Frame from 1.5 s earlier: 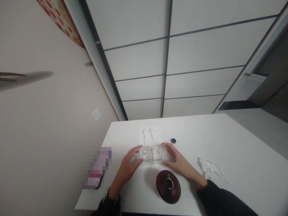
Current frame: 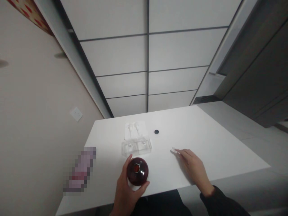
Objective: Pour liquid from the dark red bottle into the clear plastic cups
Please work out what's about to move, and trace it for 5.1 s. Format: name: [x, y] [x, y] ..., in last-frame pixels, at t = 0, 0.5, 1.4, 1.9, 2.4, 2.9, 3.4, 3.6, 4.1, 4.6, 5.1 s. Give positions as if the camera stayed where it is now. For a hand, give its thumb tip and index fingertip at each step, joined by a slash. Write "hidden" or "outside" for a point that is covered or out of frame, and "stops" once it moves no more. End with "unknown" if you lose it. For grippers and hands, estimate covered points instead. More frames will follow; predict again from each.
dark red bottle: [137, 173] [116, 172] [119, 173] [139, 177] [162, 164] [163, 165] [162, 166] [161, 165] [162, 165] stops
black bottle cap: [156, 131] [156, 131] [156, 131] [156, 131] [156, 131] [171, 146] [165, 157] [165, 157] [165, 157] stops
crumpled white tissue: [176, 152] [161, 158] [183, 146] [178, 152] [198, 146] stops
left hand: [143, 179]/[131, 157] [126, 175]/[110, 157] [127, 176]/[112, 158] [144, 184]/[134, 160] [168, 179]/[158, 152] [172, 179]/[159, 152] [172, 177]/[161, 152] stops
right hand: [179, 154]/[174, 152] [163, 170]/[159, 158] [172, 156]/[174, 141] [172, 171]/[174, 151] [166, 138]/[163, 131] [170, 148]/[170, 145] [164, 162]/[163, 159] [164, 162]/[162, 161] [165, 161]/[160, 159] [160, 161]/[162, 154] [165, 160]/[157, 155]

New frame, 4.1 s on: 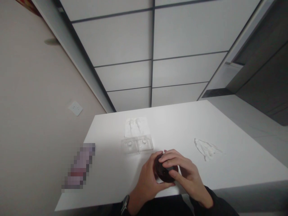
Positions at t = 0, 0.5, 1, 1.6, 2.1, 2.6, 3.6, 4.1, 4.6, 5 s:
dark red bottle: [163, 169] [164, 167] [164, 169] [164, 169] [162, 167] [166, 141] [166, 140] stops
black bottle cap: [168, 165] [168, 166] [168, 167] [168, 166] [168, 162] [171, 131] stops
white pump head with tube: [131, 124] [131, 124] [131, 124] [131, 124] [131, 124] [131, 124] [126, 121] [121, 133] [125, 145] [128, 144]
left hand: [174, 185]/[162, 153] [175, 184]/[163, 153] [174, 183]/[164, 154] [163, 184]/[158, 161] [146, 194]/[155, 190] [122, 139]/[123, 131] [129, 118]/[127, 116] [121, 136]/[118, 129] [131, 149]/[124, 134] [136, 153]/[130, 138]
right hand: [168, 172]/[162, 168] [161, 170]/[164, 161] [167, 171]/[158, 161] [168, 169]/[160, 162] [164, 162]/[160, 158] [168, 130]/[165, 130] stops

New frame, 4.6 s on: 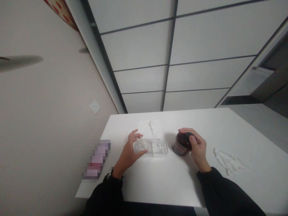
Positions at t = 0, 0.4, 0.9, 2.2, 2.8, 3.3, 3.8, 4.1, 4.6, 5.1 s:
dark red bottle: [182, 143] [182, 144] [182, 144] [185, 145] [198, 173] outside outside [191, 213] [191, 187] [190, 183]
black bottle cap: [189, 137] [188, 137] [188, 136] [187, 137] [209, 160] hidden hidden hidden [136, 147] [140, 150]
clear square plastic container: [144, 148] [144, 148] [144, 148] [141, 150] [154, 176] stops
white pump head with tube: [140, 145] [143, 145] [140, 135] [143, 127] stops
left hand: [146, 150]/[139, 134] [150, 154]/[145, 139] [143, 138]/[143, 136] [141, 155]/[140, 142] [153, 181]/[150, 161] outside outside outside/[206, 201] [139, 149]/[141, 144] [141, 152]/[143, 148]
right hand: [189, 135]/[181, 134] [189, 135]/[181, 134] [189, 135]/[181, 134] [177, 149]/[182, 136] [198, 182]/[191, 159] outside/[184, 194] outside/[183, 180] outside/[180, 181] [182, 198]/[183, 169] [179, 192]/[182, 167]

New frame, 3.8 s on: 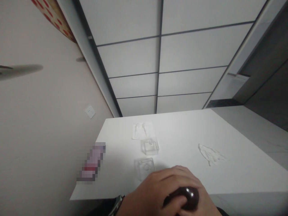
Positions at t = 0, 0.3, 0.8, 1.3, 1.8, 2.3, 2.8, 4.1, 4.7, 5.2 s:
dark red bottle: [184, 200] [176, 195] [178, 176] [177, 174] [179, 174] [174, 170] [172, 167] [170, 163] stops
black bottle cap: hidden hidden [130, 146] [134, 150] stops
clear square plastic container: [144, 167] [144, 167] [144, 167] [144, 167] [144, 167] [152, 169] stops
left hand: [193, 203]/[208, 189] [189, 195]/[182, 176] [133, 147]/[135, 143] [135, 151]/[137, 147] [143, 173]/[138, 152] [156, 184]/[149, 159] [156, 183]/[149, 162] [157, 184]/[150, 160] stops
right hand: [171, 210]/[171, 170] [167, 207]/[167, 170] [170, 187]/[172, 162] [168, 182]/[172, 161] [169, 183]/[174, 161] [167, 182]/[171, 157] [166, 176]/[167, 155] [172, 164]/[165, 154] stops

